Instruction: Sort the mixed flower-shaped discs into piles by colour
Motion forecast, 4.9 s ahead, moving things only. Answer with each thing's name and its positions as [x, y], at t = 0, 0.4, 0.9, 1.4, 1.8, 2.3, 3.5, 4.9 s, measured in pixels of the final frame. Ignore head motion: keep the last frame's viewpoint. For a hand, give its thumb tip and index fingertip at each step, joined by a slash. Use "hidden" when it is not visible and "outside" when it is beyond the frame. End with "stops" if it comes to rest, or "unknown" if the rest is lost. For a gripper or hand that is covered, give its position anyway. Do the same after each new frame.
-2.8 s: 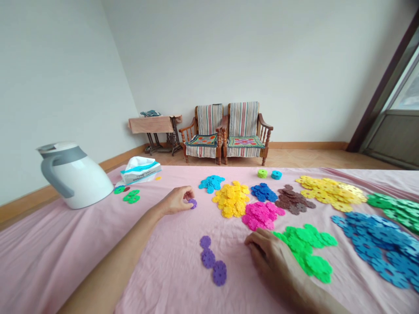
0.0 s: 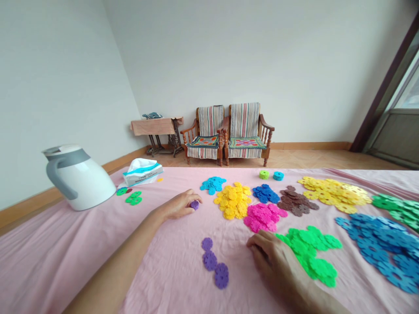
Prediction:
purple flower disc: [207, 244] [207, 244] [207, 244] [208, 243] [207, 242] [206, 232] [196, 211] [211, 229]
left hand: [191, 210]/[203, 205] [191, 210]/[200, 208] [194, 210]/[199, 203] [202, 256]/[210, 242] [205, 248]/[206, 241] [202, 237]/[206, 233] [191, 212]/[201, 210] [209, 236]/[213, 226]

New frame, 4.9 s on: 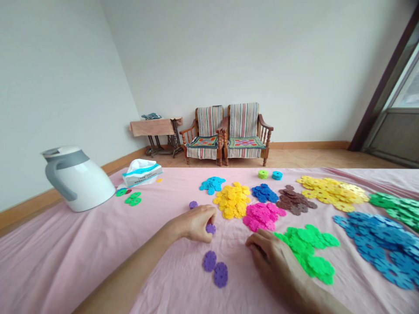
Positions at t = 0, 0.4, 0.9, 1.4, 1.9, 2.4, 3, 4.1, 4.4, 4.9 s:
purple flower disc: [193, 204] [193, 204] [193, 204] [193, 204] [193, 204] [193, 204] hidden [193, 204] [191, 199] [174, 222]
purple flower disc: [210, 229] [190, 195] [193, 202] [193, 203] [193, 203] [191, 196] [210, 223] stops
left hand: [208, 235]/[212, 226] [189, 200]/[192, 195] [191, 207]/[194, 202] [191, 207]/[194, 203] [191, 207]/[196, 201] [191, 200]/[193, 195] [206, 224]/[213, 219] [191, 208]/[195, 206] [190, 204]/[191, 201] [186, 217]/[189, 217]

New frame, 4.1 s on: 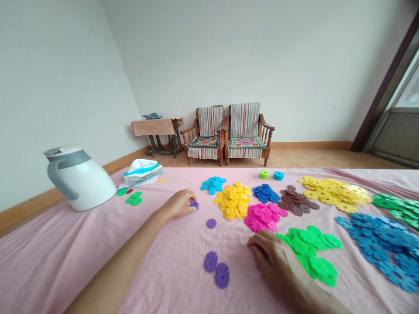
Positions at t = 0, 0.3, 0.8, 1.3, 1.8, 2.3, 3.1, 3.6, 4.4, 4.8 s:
purple flower disc: [194, 204] [192, 200] [175, 222] stops
purple flower disc: hidden hidden hidden [209, 220] [208, 220] [205, 221] [191, 203] [193, 205] stops
left hand: [193, 208]/[196, 206] [191, 204]/[192, 201] [187, 217]/[190, 217] [208, 229]/[215, 223] [205, 225]/[209, 222] [203, 225]/[208, 221] [190, 208]/[192, 203] [192, 208]/[194, 204] [198, 211]/[200, 208] [209, 226]/[212, 222]

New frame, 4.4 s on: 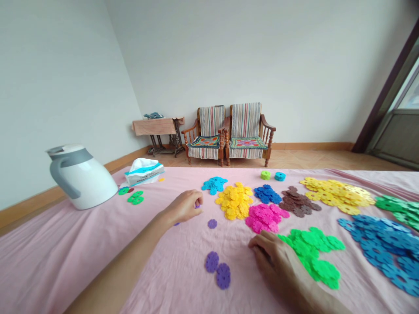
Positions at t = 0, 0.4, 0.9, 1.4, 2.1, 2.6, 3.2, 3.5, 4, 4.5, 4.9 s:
purple flower disc: [212, 223] [213, 222] [215, 216] [214, 217] [211, 216] [193, 200] [195, 203] stops
left hand: [199, 211]/[201, 208] [210, 226]/[213, 222] [212, 213]/[215, 215] [210, 223]/[215, 218] [208, 221]/[211, 215] [191, 205]/[192, 199] [193, 208]/[196, 203] [194, 208]/[195, 203] [193, 212]/[201, 202] [195, 211]/[206, 206] [196, 210]/[204, 208]

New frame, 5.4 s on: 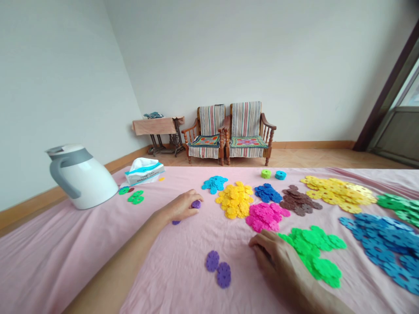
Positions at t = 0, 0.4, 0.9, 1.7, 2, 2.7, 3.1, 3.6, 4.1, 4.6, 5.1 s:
purple flower disc: [212, 260] [212, 260] [212, 260] [212, 260] [211, 257] [194, 197] [195, 201] [195, 204] [196, 204] [196, 204] hidden
purple flower disc: hidden hidden hidden hidden hidden [212, 259] [212, 259] [212, 259] [212, 259] [212, 245] [195, 200]
left hand: [197, 210]/[204, 205] [208, 223]/[209, 219] [225, 261]/[224, 252] [207, 260]/[214, 257] [209, 271]/[216, 261] [196, 202]/[199, 196] [194, 205]/[199, 200] [195, 206]/[199, 200] [206, 270]/[216, 255] [205, 251]/[214, 245] [193, 205]/[197, 200]

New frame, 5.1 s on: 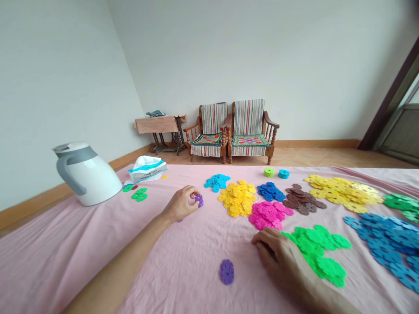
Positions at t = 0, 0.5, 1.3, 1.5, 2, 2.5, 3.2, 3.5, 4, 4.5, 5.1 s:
purple flower disc: [227, 270] [227, 270] [224, 253] [222, 237] [218, 226] [215, 228] [220, 228] [198, 198] stops
purple flower disc: hidden hidden [226, 256] [223, 239] [219, 228] [219, 233] [219, 233] [219, 233] [219, 233] [219, 233] [216, 235]
left hand: [196, 202]/[200, 198] [196, 202]/[201, 197] [220, 263]/[228, 261] [217, 243]/[228, 240] [215, 232]/[222, 228] [214, 233]/[222, 229] [219, 233]/[222, 226] [198, 202]/[198, 195] [197, 203]/[198, 198] [221, 250]/[224, 241] [215, 243]/[218, 232]

